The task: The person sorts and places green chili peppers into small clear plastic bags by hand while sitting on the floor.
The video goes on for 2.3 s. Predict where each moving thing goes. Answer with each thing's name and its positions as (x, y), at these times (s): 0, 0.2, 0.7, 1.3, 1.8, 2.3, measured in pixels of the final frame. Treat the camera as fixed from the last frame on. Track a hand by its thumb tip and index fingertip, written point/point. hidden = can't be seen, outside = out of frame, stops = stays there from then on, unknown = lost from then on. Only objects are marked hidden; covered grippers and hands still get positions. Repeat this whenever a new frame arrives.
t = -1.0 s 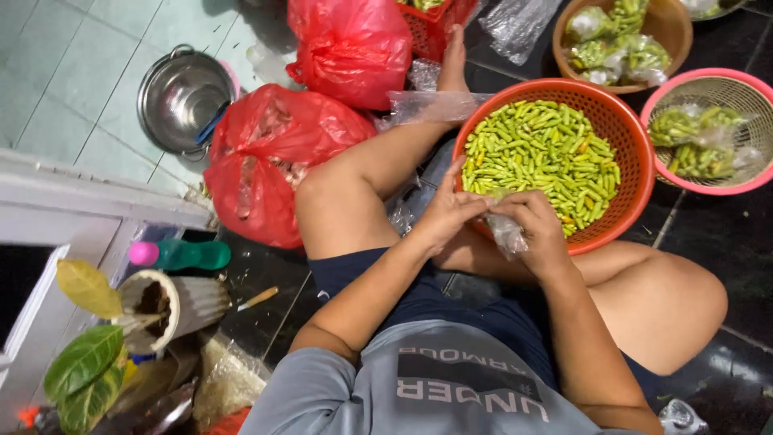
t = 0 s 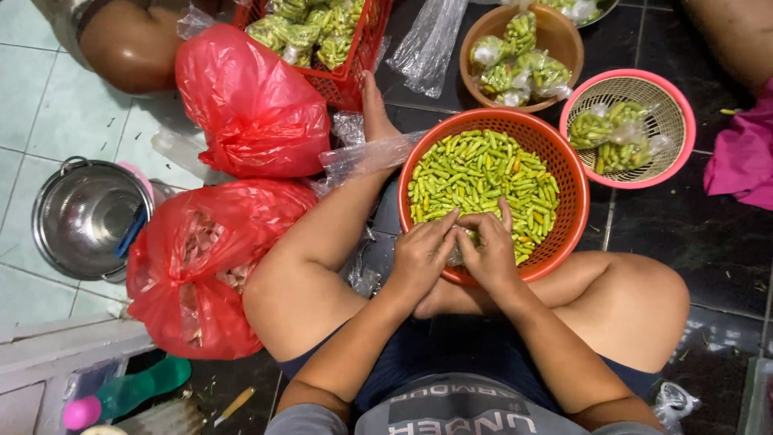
small clear plastic bag of green chilies: (458, 248) (462, 242) (456, 256) (468, 251) (525, 74) (499, 94)
left hand: (453, 232)/(459, 211) (451, 230)/(460, 211) (445, 237)/(453, 215) (461, 245)/(470, 230) (382, 214)/(382, 203) (374, 224)/(368, 209)
right hand: (459, 231)/(461, 225) (454, 230)/(458, 225) (450, 242)/(450, 234) (458, 214)/(471, 207) (536, 45)/(544, 37) (595, 41)/(611, 33)

